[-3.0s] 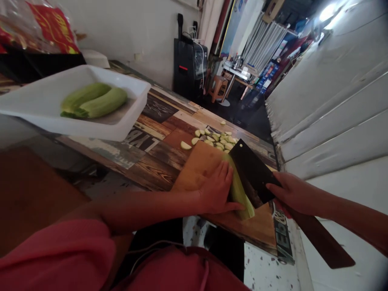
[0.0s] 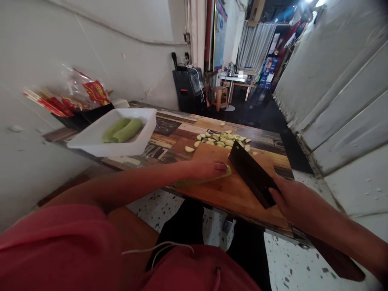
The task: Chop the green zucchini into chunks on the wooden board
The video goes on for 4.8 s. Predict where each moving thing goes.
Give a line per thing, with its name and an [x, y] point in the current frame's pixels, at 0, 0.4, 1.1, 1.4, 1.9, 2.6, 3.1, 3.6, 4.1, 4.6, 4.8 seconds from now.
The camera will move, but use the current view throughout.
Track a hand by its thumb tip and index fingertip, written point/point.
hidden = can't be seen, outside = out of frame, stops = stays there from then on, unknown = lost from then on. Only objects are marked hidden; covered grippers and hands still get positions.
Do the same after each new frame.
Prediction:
dark cleaver: [255, 175] [249, 178] [243, 161] [238, 158] [236, 159] [232, 161] [232, 163] [228, 163] [226, 166] [223, 167] [223, 169]
green zucchini half: [203, 178] [203, 179] [199, 174] [197, 172] [196, 173] [194, 174] [194, 175] stops
right hand: [270, 187]/[270, 193] [264, 190]/[263, 194] [258, 170]/[255, 167] [252, 164]/[251, 165] [248, 164]/[246, 165] [244, 166]/[245, 170] [242, 170]/[245, 173] [240, 170]/[241, 175] [239, 174]/[240, 180] [236, 177]/[237, 180] [236, 178]/[237, 180]

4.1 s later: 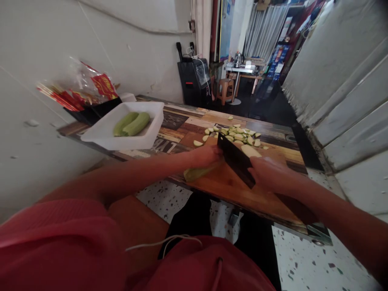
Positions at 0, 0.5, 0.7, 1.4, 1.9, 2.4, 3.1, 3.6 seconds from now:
dark cleaver: [238, 161] [234, 161] [234, 164] [229, 158] [227, 157] [225, 160] [220, 167] hidden
left hand: [220, 161]/[219, 163] [217, 161]/[215, 163] [214, 161]/[214, 163] [213, 162]/[211, 164] [209, 164]/[208, 166] [210, 165]/[207, 166] [205, 167]/[204, 169] [202, 171]/[203, 171]
right hand: [252, 169]/[252, 175] [249, 172]/[249, 175] [248, 174]/[249, 176] [244, 170]/[246, 173] [242, 171]/[244, 173] [240, 174]/[241, 177] [236, 178]/[236, 180] unknown

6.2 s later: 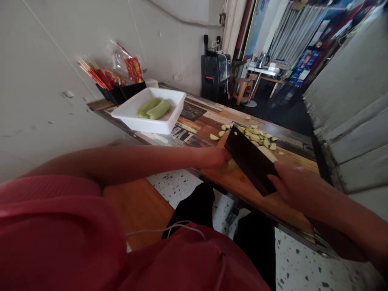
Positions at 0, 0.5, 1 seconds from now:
dark cleaver: [253, 162] [248, 170] [244, 173]
right hand: [269, 175]/[270, 182] [264, 181]/[265, 189] [262, 185]/[262, 192]

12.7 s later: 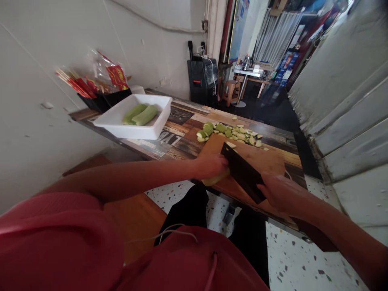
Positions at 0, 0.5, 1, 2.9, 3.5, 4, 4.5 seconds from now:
green zucchini half: hidden [214, 178] [213, 179] [223, 170] stops

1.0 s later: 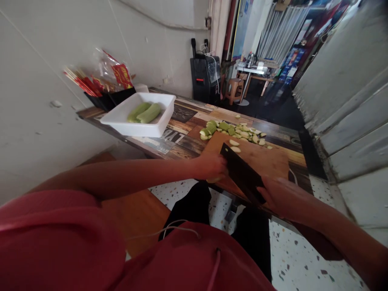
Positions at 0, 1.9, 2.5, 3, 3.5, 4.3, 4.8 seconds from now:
dark cleaver: [244, 175] [250, 169] [249, 169] [247, 169] [247, 170] [243, 164] [241, 166]
green zucchini half: [216, 177] [226, 168] [224, 168] [225, 168] [225, 168] [225, 168] hidden
left hand: [222, 175]/[226, 173] [221, 167]/[222, 166] [221, 165]/[221, 167] [221, 164]/[217, 169] [221, 166]/[217, 170] [216, 171]/[212, 174] unknown
right hand: [261, 186]/[262, 193] [266, 177]/[267, 184] [263, 177]/[265, 184] [263, 178]/[264, 185] [261, 180]/[263, 187] [261, 177]/[265, 185] [258, 176]/[261, 184]

